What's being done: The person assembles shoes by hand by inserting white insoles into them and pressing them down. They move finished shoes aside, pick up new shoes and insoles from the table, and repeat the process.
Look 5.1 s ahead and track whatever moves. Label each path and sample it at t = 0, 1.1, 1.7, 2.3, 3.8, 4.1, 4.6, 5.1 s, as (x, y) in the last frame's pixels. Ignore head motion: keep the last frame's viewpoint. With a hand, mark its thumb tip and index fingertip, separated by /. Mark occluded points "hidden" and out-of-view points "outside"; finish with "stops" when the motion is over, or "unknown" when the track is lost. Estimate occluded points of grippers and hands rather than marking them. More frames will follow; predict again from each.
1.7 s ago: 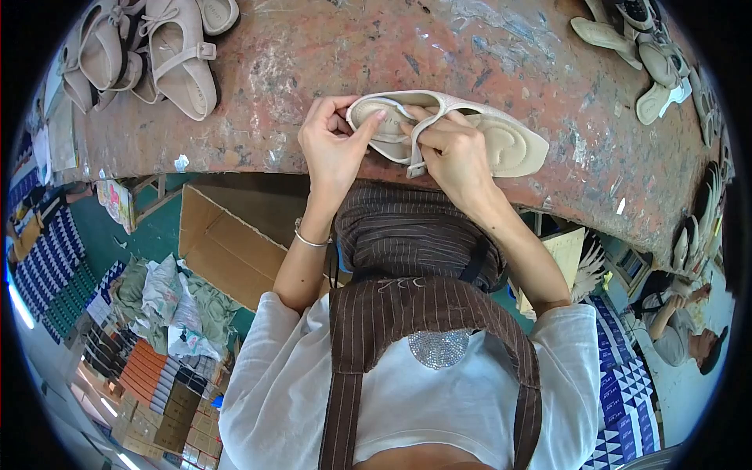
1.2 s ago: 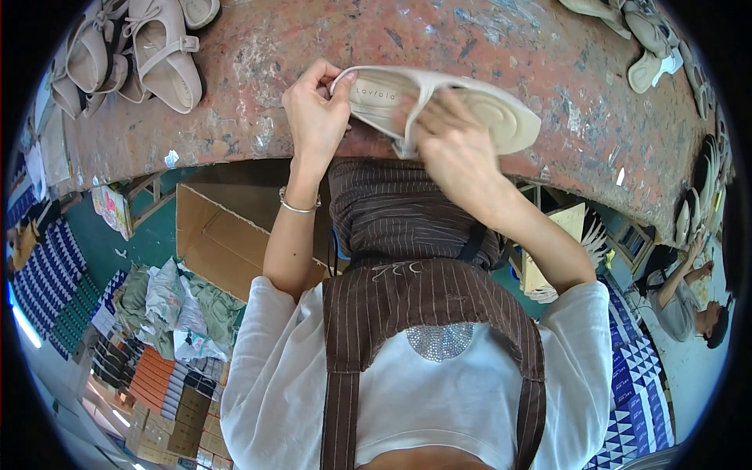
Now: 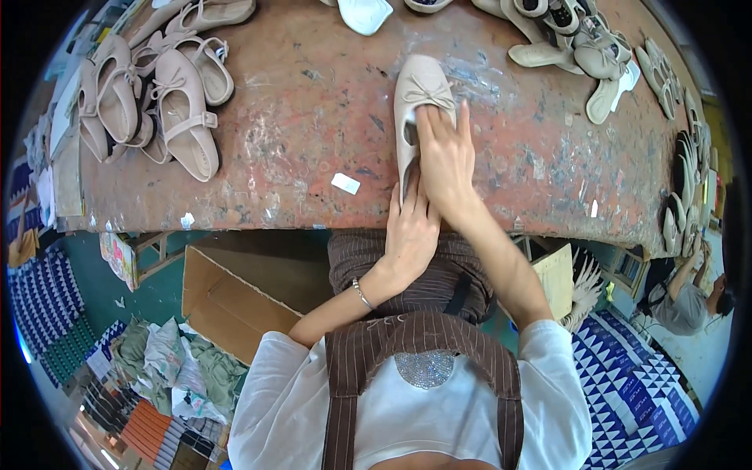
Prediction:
beige ballet shoe with strap: (422, 120) (114, 66) (127, 72) (160, 28) hidden hidden hidden hidden
beige ballet shoe with strap: hidden hidden hidden (410, 148) (410, 179) (416, 151) (435, 129) (435, 125)
beige and white insole: hidden outside (523, 76) (589, 166) (433, 181) (437, 143) (441, 178) (434, 159)
left hand: (435, 215)/(432, 184) (162, 101)/(129, 88) (157, 3)/outside (371, 181)/(384, 172) (338, 157)/(336, 161) (359, 181)/(352, 190) (445, 230)/(444, 193) (430, 228)/(435, 198)
right hand: (425, 138)/(419, 110) (340, 20)/outside (534, 68)/(503, 54) (601, 174)/(578, 155) (408, 205)/(388, 185) (458, 142)/(452, 131) (442, 212)/(437, 186) (437, 178)/(419, 135)

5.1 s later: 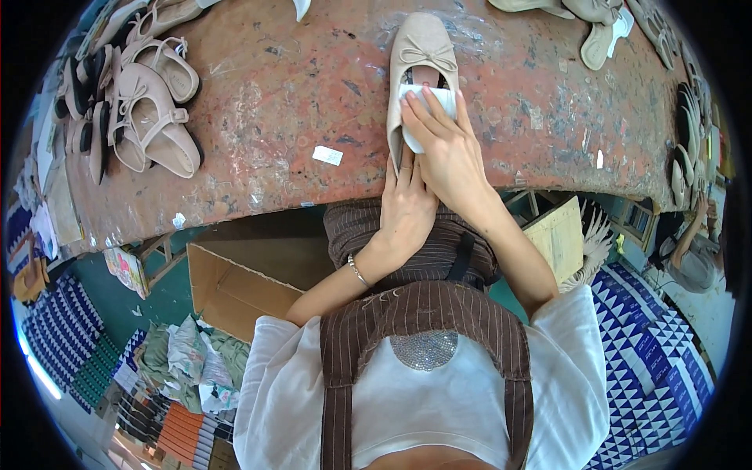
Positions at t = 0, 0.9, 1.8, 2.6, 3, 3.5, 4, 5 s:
beige ballet shoe with strap: (422, 80) (423, 79) (107, 108) stops
beige ballet shoe with strap: outside outside outside (341, 129) (333, 134) (333, 134) (350, 127) (350, 131)
beige and white insole: hidden hidden (544, 25) (496, 136) (487, 92) (591, 125) (455, 100) (398, 124)
beige ballet shoe with strap: outside outside outside (376, 134) (430, 140) hidden hidden hidden
beige and white insole: hidden hidden outside (486, 40) stops
left hand: (427, 188)/(430, 156) (431, 186)/(432, 157) outside (306, 174)/(320, 155) (439, 164)/(448, 125) outside (317, 159)/(268, 139) (294, 135)/(295, 139)
right hand: (428, 135)/(402, 91) (423, 99)/(430, 66) (580, 40)/(579, 23) (490, 153)/(476, 127) (483, 118)/(484, 88) (596, 117)/(589, 96) (435, 125)/(415, 113) (347, 160)/(314, 150)

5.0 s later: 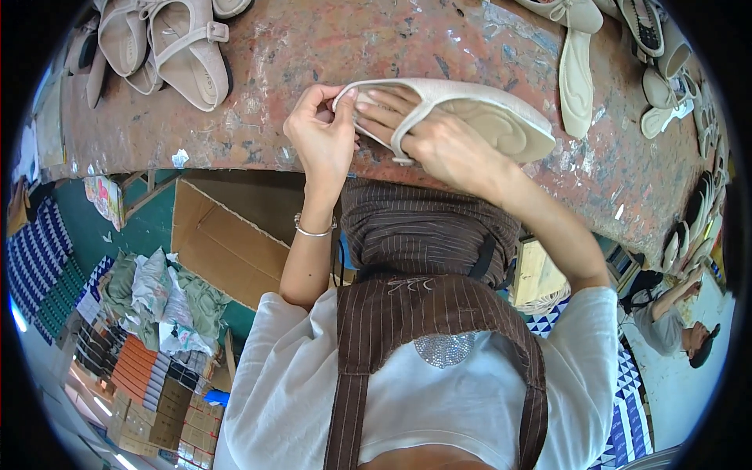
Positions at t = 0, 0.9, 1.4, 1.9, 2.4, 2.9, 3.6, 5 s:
beige ballet shoe with strap: (423, 112) (465, 72) (467, 71) (465, 71) (455, 67) hidden hidden hidden
beige and white insole: (476, 123) (471, 137) (463, 95) (452, 76) hidden hidden hidden hidden
beige ballet shoe with strap: hidden hidden outside outside outside outside (445, 124) (450, 118)
beige and white insole: (577, 70) (577, 70) (577, 70) (577, 70) (577, 70) (569, 38) (566, 165) (491, 126)
left hand: (349, 92)/(348, 97) (467, 190)/(473, 151) (463, 183)/(470, 150) (459, 180)/(469, 148) (462, 169)/(468, 142) unknown
right hand: (408, 140)/(374, 118) (479, 158)/(481, 136) (459, 111)/(459, 75) (467, 93)/(481, 60) (463, 76)/(459, 67) (556, 50)/(591, 45) (561, 179)/(564, 149) (474, 151)/(467, 134)

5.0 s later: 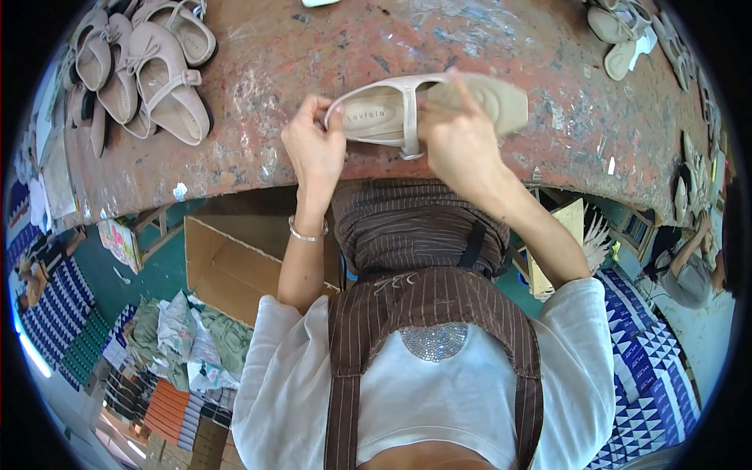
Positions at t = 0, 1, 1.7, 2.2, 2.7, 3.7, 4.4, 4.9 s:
beige ballet shoe with strap: (411, 112) (449, 74) (397, 73) hidden hidden hidden hidden hidden
beige and white insole: (619, 59) (619, 59) (619, 59) (619, 59) (619, 59) (561, 87) (683, 185) (501, 212)
beige and white insole: (644, 45) (644, 45) (644, 45) (644, 45) (644, 45) (597, 66) (565, 74) (557, 82)
left hand: (336, 111)/(336, 112) (451, 176)/(454, 146) (398, 167)/(387, 140) unknown
right hand: (435, 135)/(425, 120) (453, 97)/(448, 70) (463, 56)/(437, 39) (601, 64)/(599, 48) (605, 66)/(611, 64) (562, 117)/(560, 99) (675, 264)/(681, 245) (531, 173)/(511, 141)

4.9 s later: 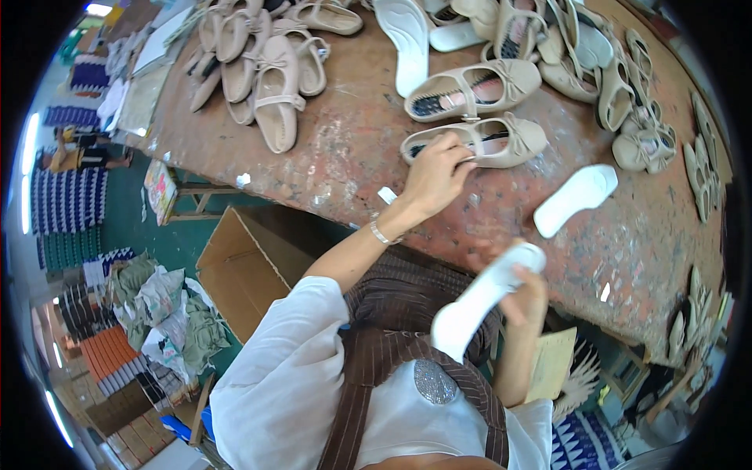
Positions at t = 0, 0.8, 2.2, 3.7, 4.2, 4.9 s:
beige ballet shoe with strap: (476, 142) (436, 191) (425, 195) (474, 175) (472, 176) (309, 68)
beige and white insole: (485, 300) (495, 287) (460, 197) (461, 179) (472, 173) hidden
beige and white insole: (575, 199) (575, 199) (575, 199) (575, 199) (575, 199) (558, 201)
left hand: (470, 167)/(466, 157) (382, 188)/(364, 164) (385, 176)/(378, 176) (449, 259)/(458, 231) (451, 253)/(460, 230) (300, 164)/(284, 136)
right hand: (518, 269)/(511, 241) (537, 260)/(510, 222) (413, 202)/(410, 195) (468, 195)/(469, 164) (462, 201)/(477, 172) (556, 220)/(545, 180)

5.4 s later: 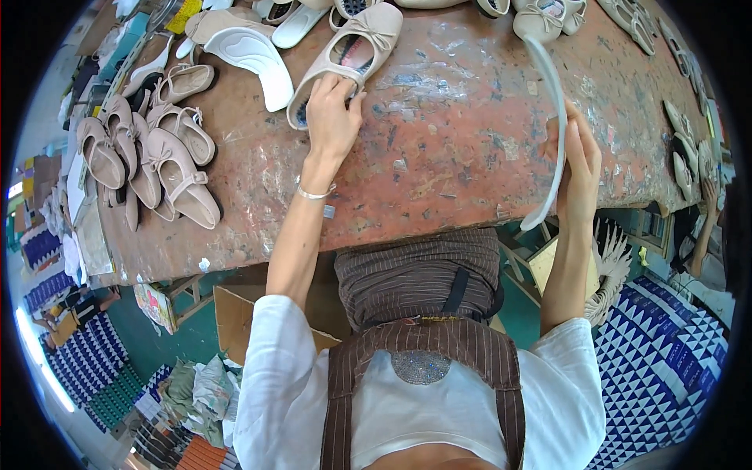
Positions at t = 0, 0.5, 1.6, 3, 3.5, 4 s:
beige ballet shoe with strap: (345, 65) (381, 175) (368, 181) (398, 140) (394, 140) (74, 147)
beige and white insole: (556, 132) (467, 170) (407, 174) (410, 140) hidden hidden
left hand: (361, 103)/(349, 91) (329, 207)/(300, 191) (319, 183)/(319, 189) (426, 225)/(421, 195) (418, 218)/(411, 189) (90, 147)/(79, 147)
right hand: (558, 125)/(553, 96) (463, 187)/(446, 162) (379, 208)/(357, 199) (408, 174)/(405, 146) (406, 139)/(400, 141) (314, 85)/(292, 82)

